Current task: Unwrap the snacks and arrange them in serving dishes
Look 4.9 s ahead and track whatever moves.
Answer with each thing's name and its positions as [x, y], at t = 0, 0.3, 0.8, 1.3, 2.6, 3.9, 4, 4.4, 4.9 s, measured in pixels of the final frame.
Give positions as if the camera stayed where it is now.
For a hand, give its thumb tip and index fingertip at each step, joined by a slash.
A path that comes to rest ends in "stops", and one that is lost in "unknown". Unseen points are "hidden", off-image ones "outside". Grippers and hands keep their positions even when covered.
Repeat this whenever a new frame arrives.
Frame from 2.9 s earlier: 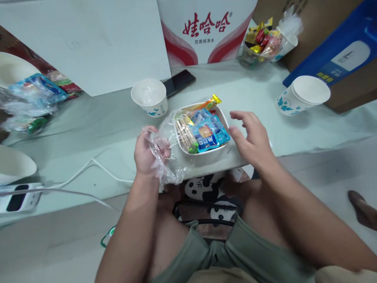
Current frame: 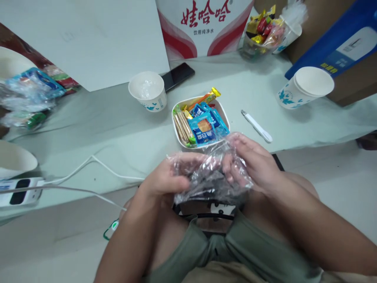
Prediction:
clear plastic wrap: [211, 173] [212, 161] [203, 161] [205, 159] [210, 162] [209, 142] [211, 139] [217, 160] [204, 183]
left hand: [195, 179]/[208, 166] [188, 138]/[185, 139] [174, 138]/[169, 136] [163, 133]/[160, 133] [177, 141]/[167, 123] [158, 128]/[157, 132] [151, 131]/[152, 136] [143, 122]/[143, 131] [185, 153]/[181, 132]
right hand: [231, 139]/[228, 148] [239, 133]/[236, 122] [241, 127]/[250, 137] [247, 145]/[260, 147] [273, 110]/[283, 122] [269, 133]/[267, 135] [271, 136]/[271, 142] [269, 126]/[277, 127] [262, 144]/[269, 126]

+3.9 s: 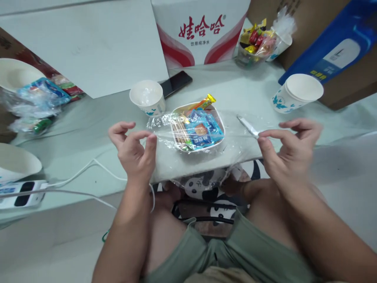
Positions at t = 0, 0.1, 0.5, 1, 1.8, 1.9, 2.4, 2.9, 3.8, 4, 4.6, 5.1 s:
clear plastic wrap: [203, 145] [205, 143] [210, 162] [199, 185] [211, 162] [209, 164] [207, 180] [199, 157] [196, 156] [197, 155] [157, 96] hidden
left hand: [156, 134]/[155, 137] [149, 136]/[150, 141] [142, 129]/[142, 136] [181, 156]/[178, 137] [204, 159]/[204, 158] [197, 155]/[200, 153] [185, 144]/[192, 158] [186, 155]/[181, 131] [165, 149]/[163, 142] [192, 158]/[190, 146] [134, 136]/[131, 136] [132, 137]/[128, 141]
right hand: [259, 137]/[257, 139] [261, 140]/[262, 146] [258, 131]/[266, 131] [253, 148]/[260, 131] [221, 152]/[220, 151] [221, 154]/[217, 150] [238, 169]/[218, 171] [217, 156]/[224, 160] [206, 154]/[214, 150] [198, 159]/[206, 159] [153, 107]/[156, 106] [146, 108]/[149, 108]

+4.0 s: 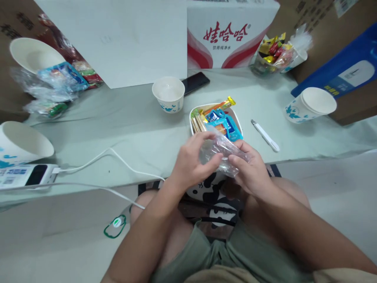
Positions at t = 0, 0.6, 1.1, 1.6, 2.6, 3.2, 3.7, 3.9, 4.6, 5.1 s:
clear plastic wrap: [221, 152] [186, 91] hidden hidden [170, 90] stops
blue snack packets: [63, 77] [63, 77] [63, 77] [66, 83] [177, 116] [231, 178] [226, 162] [225, 161] [225, 161] [233, 209]
clear plastic wrap: [56, 83] [56, 83] [56, 83] [58, 88] [168, 110] [239, 176] [233, 161] [232, 160] [233, 160] [242, 210]
white utility knife: [266, 135] [266, 135] [266, 135] hidden hidden [264, 133] [263, 131] [262, 130] [264, 127] [274, 196]
left hand: [219, 154]/[217, 142] [161, 127]/[158, 126] [157, 128]/[154, 131] [139, 128]/[140, 132] [135, 130]/[141, 108] [239, 181]/[232, 172] [237, 166]/[229, 161] [237, 165]/[229, 161] [238, 165]/[230, 158] [246, 218]/[240, 192]
right hand: [224, 154]/[228, 157] [182, 100]/[186, 100] [165, 102]/[168, 103] [74, 89]/[53, 81] unknown

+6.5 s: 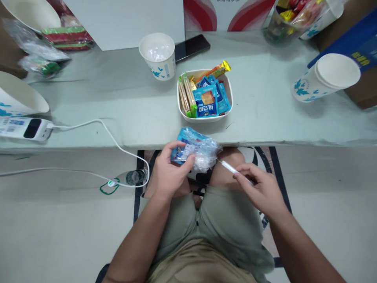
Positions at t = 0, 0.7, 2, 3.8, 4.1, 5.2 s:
blue snack packets: [193, 149] [203, 160] [205, 164] [203, 164] [208, 171] [206, 170]
clear plastic wrap: [203, 155] [210, 165] [192, 159] [201, 166] [208, 170] [203, 157]
white utility knife: [231, 169] [266, 120] stops
left hand: [192, 155]/[185, 147] [205, 172]/[193, 158] [204, 159]/[206, 157] [201, 161]/[203, 154] [209, 172]/[207, 161] [215, 171]/[205, 164]
right hand: [237, 173]/[236, 173] [226, 160]/[221, 147] unknown

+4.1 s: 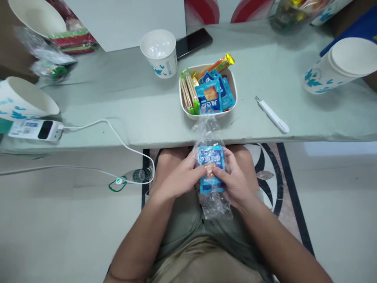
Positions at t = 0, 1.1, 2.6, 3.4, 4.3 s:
blue snack packets: [211, 168] [209, 167] [209, 184] [215, 176] [217, 75]
clear plastic wrap: [211, 167] [206, 154] [212, 161] [198, 174] [127, 91]
left hand: [212, 169]/[211, 157] [219, 168]/[208, 161] [203, 181]/[205, 169] [194, 163]/[203, 160] [110, 83]/[110, 85]
right hand: [210, 165]/[217, 148] [213, 181]/[217, 171] [213, 179]/[210, 171] [220, 166]/[217, 167] [217, 71]/[221, 64]

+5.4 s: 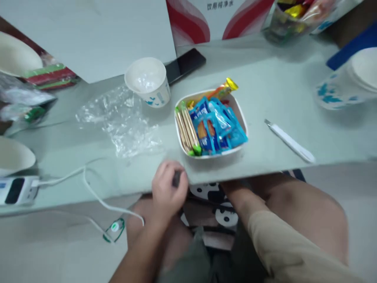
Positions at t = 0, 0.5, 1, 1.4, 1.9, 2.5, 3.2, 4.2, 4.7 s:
clear plastic wrap: [121, 122] [121, 122] [121, 122] [121, 122] [121, 122] [106, 142] [235, 164] [226, 169] [219, 179]
single blue snack packet: hidden hidden hidden [247, 128] [223, 125] [228, 126] stops
left hand: [181, 171]/[184, 174] [178, 176]/[185, 173] [173, 169]/[177, 176] [208, 130]/[200, 119] [202, 133]/[195, 113] [116, 146]/[122, 131] [241, 200]/[244, 181] [154, 132]/[154, 144] [162, 143]/[160, 142]

